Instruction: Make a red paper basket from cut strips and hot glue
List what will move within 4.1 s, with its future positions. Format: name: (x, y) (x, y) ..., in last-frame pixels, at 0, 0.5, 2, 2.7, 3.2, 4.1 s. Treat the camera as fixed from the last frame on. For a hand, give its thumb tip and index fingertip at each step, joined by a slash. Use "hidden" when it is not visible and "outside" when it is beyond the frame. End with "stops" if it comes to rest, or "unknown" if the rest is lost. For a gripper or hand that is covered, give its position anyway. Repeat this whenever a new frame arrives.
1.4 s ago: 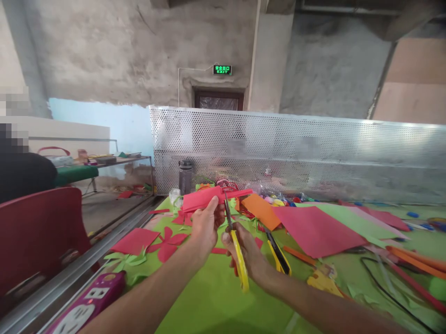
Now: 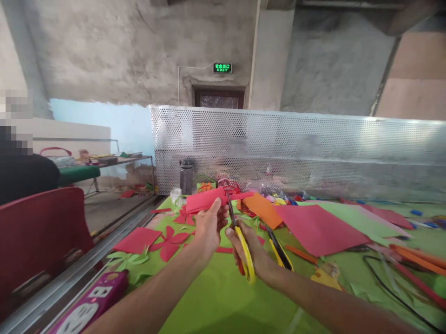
red folded paper basket piece: (206, 199) (205, 200) (237, 237) (247, 240) (246, 249) (247, 254)
left hand: (221, 199)/(224, 206) (222, 200)/(224, 206) (245, 233)/(232, 234) (236, 221)/(239, 206) (235, 227)/(250, 216) (242, 230)/(255, 227)
right hand: (221, 234)/(227, 230) (221, 232)/(225, 230) (253, 238)/(246, 235) (265, 228)/(257, 228) (266, 234)/(255, 234) (264, 232)/(258, 236)

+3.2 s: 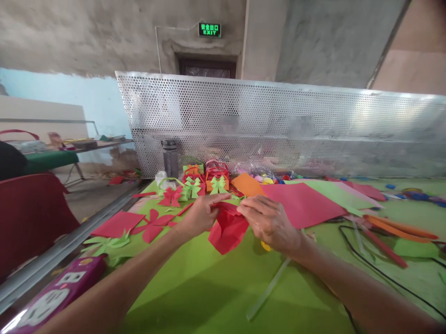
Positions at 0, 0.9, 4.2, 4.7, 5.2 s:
red folded paper basket piece: (228, 228) (228, 233) (209, 229) stops
left hand: (218, 208)/(233, 196) (224, 210)/(238, 207) (213, 212)/(218, 213) stops
right hand: (247, 213)/(237, 213) (245, 211)/(239, 215) (241, 245)/(249, 244) (243, 246)/(251, 242) (244, 246)/(252, 244)

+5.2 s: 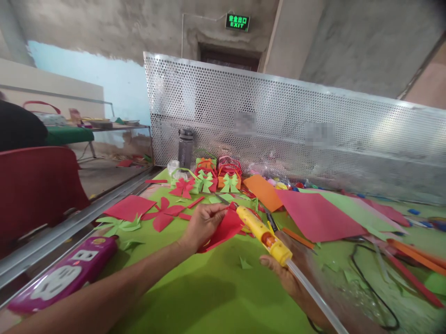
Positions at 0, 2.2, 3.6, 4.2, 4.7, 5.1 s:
red folded paper basket piece: (224, 228) (228, 228) (232, 246) (230, 254) (228, 254) (234, 238)
yellow hot glue gun: (265, 237) (268, 225) hidden hidden hidden hidden
left hand: (233, 212)/(234, 215) (230, 210)/(237, 213) (239, 223)/(248, 227) (238, 228)/(247, 236) (238, 229)/(246, 238) (238, 219)/(236, 221)
right hand: (262, 252)/(272, 252) (274, 226)/(272, 213) (251, 219)/(247, 230) (248, 228)/(249, 241) (245, 229)/(248, 241) (249, 221)/(250, 230)

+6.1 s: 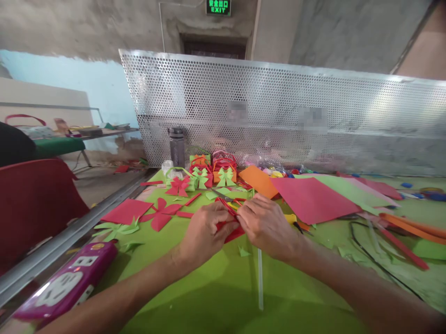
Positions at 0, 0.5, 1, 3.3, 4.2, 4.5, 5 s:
red folded paper basket piece: (231, 224) (223, 229) (216, 250) (217, 239) (215, 244) (217, 246) (216, 237)
left hand: (235, 221)/(235, 232) (227, 209)/(230, 213) (235, 223)/(233, 233) (230, 221)/(230, 230) unknown
right hand: (241, 212)/(244, 222) (244, 210)/(246, 220) (239, 219)/(244, 230) (239, 221)/(241, 233) (238, 225)/(236, 238) (243, 226)/(241, 240) (244, 220)/(237, 230)

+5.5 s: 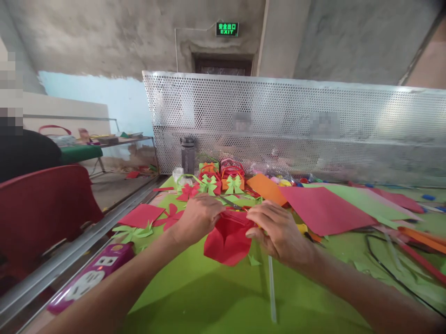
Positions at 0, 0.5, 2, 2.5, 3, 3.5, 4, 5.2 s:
red folded paper basket piece: (229, 238) (239, 231) (238, 240) (236, 247) (235, 250) (237, 250) (233, 252) (235, 256)
left hand: (220, 207)/(225, 216) (219, 207)/(223, 211) (233, 211)/(239, 212) (239, 218)/(242, 217) (238, 221)/(245, 223) (239, 224)/(246, 224) (242, 224)/(248, 224) (245, 228)/(252, 228)
right hand: (246, 231)/(246, 222) (260, 212)/(254, 218) (259, 211)/(252, 211) (259, 217)/(253, 226) (254, 224)/(249, 228) (249, 226)/(253, 233) (256, 228)/(248, 229) (253, 224)/(256, 234)

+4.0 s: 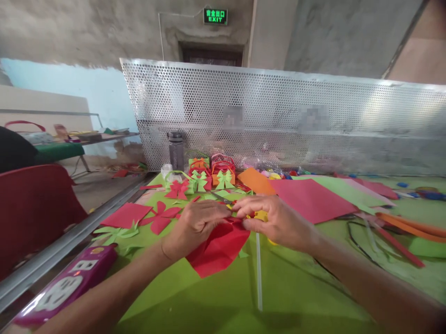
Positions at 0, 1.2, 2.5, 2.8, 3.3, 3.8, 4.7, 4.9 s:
red folded paper basket piece: (219, 248) (221, 252) (223, 237) (225, 242) (227, 248) (223, 251) (221, 250) (221, 255)
right hand: (242, 222)/(234, 224) (239, 218)/(242, 229) (236, 219)/(231, 217) (235, 223)/(233, 220) (242, 226)/(245, 229) (244, 231)/(246, 230) (258, 217)/(243, 222) (256, 224)/(242, 233)

